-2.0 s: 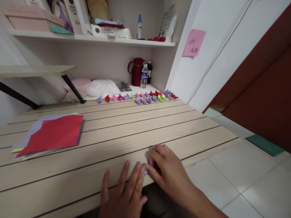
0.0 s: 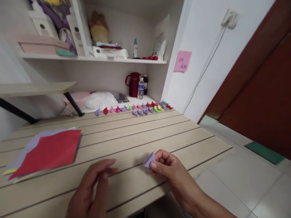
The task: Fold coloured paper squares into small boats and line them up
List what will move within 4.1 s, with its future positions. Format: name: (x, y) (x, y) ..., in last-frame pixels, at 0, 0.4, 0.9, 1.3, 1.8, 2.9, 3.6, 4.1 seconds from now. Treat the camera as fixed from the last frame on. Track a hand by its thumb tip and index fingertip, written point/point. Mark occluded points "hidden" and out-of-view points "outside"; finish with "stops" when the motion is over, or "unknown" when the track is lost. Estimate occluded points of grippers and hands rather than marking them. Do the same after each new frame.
folded lilac paper: (150, 161) (133, 122) (134, 123) (129, 124) (132, 126) stops
left hand: (110, 175)/(111, 164) (125, 122)/(130, 123) (131, 124)/(132, 126) (127, 122)/(129, 125) (131, 125)/(133, 125) stops
right hand: (150, 166)/(154, 166) (134, 120)/(136, 123) (133, 122)/(135, 125) (135, 118)/(133, 126) (134, 123)/(128, 118) (133, 125)/(129, 121) (133, 122)/(129, 121) (133, 123)/(128, 123)

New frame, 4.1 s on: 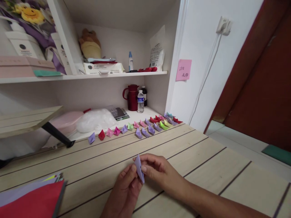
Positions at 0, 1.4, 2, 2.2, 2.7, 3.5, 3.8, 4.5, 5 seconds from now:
folded lilac paper: (139, 168) (143, 165) outside outside outside outside outside outside outside
left hand: (139, 166)/(141, 165) (151, 173)/(150, 162) outside outside outside unknown
right hand: (141, 168)/(133, 165) (149, 167)/(147, 166) outside outside outside outside outside outside outside

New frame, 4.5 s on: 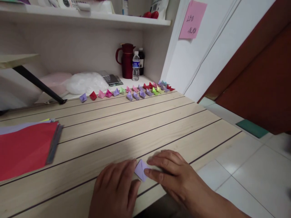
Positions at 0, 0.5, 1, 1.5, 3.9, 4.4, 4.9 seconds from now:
folded lilac paper: (141, 170) (142, 170) (141, 183) (131, 191) (124, 184) (123, 181) (125, 175)
left hand: (134, 182)/(139, 164) (133, 190)/(144, 175) (134, 209)/(146, 190) (108, 196)/(109, 176) unknown
right hand: (157, 180)/(144, 174) (154, 168)/(145, 158) (147, 184)/(147, 183) (128, 194)/(129, 153) (130, 184)/(127, 169) (127, 180)/(130, 182) (124, 173)/(133, 175)

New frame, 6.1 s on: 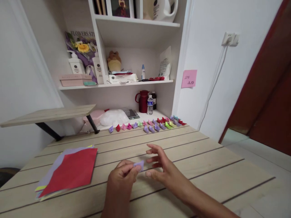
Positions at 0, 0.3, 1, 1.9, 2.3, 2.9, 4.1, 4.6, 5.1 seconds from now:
folded lilac paper: (139, 165) (139, 146) (147, 140) (143, 143) (140, 146) (140, 145) (141, 146) (136, 144) (141, 147)
left hand: (140, 166)/(141, 175) (142, 144)/(142, 152) (137, 147)/(137, 151) (140, 149)/(142, 151) (135, 144)/(136, 161) (136, 145)/(136, 155) (140, 147)/(137, 156) (134, 144)/(129, 158) (138, 147)/(135, 159)
right hand: (145, 176)/(147, 147) (138, 147)/(139, 145) (148, 140)/(149, 142) (145, 142)/(145, 144) (142, 145)/(144, 146) (142, 146)/(143, 139) (141, 151)/(141, 140) (143, 142)/(141, 142) (144, 144)/(145, 148)

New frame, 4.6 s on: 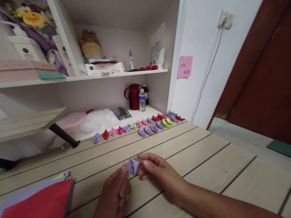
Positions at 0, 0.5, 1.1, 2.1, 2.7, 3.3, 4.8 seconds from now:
folded lilac paper: (133, 167) (141, 173) (140, 178) (140, 182) (146, 170) (146, 169) (137, 171)
left hand: (129, 168)/(123, 193) (135, 170)/(133, 190) (130, 165)/(132, 169) (127, 171)/(128, 167) (138, 179)/(137, 169) (137, 172)/(140, 179) (136, 172)/(132, 195)
right hand: (143, 163)/(139, 160) (145, 169)/(147, 172) (141, 167)/(144, 169) (141, 182)/(144, 179) (145, 161)/(149, 168) (145, 162)/(148, 167) (140, 178)/(137, 158)

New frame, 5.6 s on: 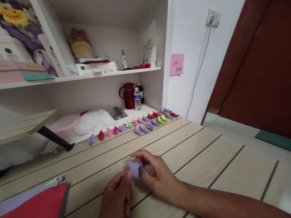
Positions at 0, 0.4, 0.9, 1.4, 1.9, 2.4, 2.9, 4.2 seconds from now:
left hand: (132, 171)/(129, 194) (131, 171)/(127, 197) (130, 171)/(126, 195) (129, 170)/(123, 195) (128, 170)/(124, 195) (139, 171)/(136, 178) (139, 173)/(137, 183) (142, 174)/(140, 184)
right hand: (142, 172)/(131, 158) (142, 168)/(132, 158) (141, 169)/(130, 165) (138, 172)/(132, 167) (134, 167)/(130, 167) (139, 164)/(136, 166) (140, 165)/(138, 168) (142, 164)/(141, 168)

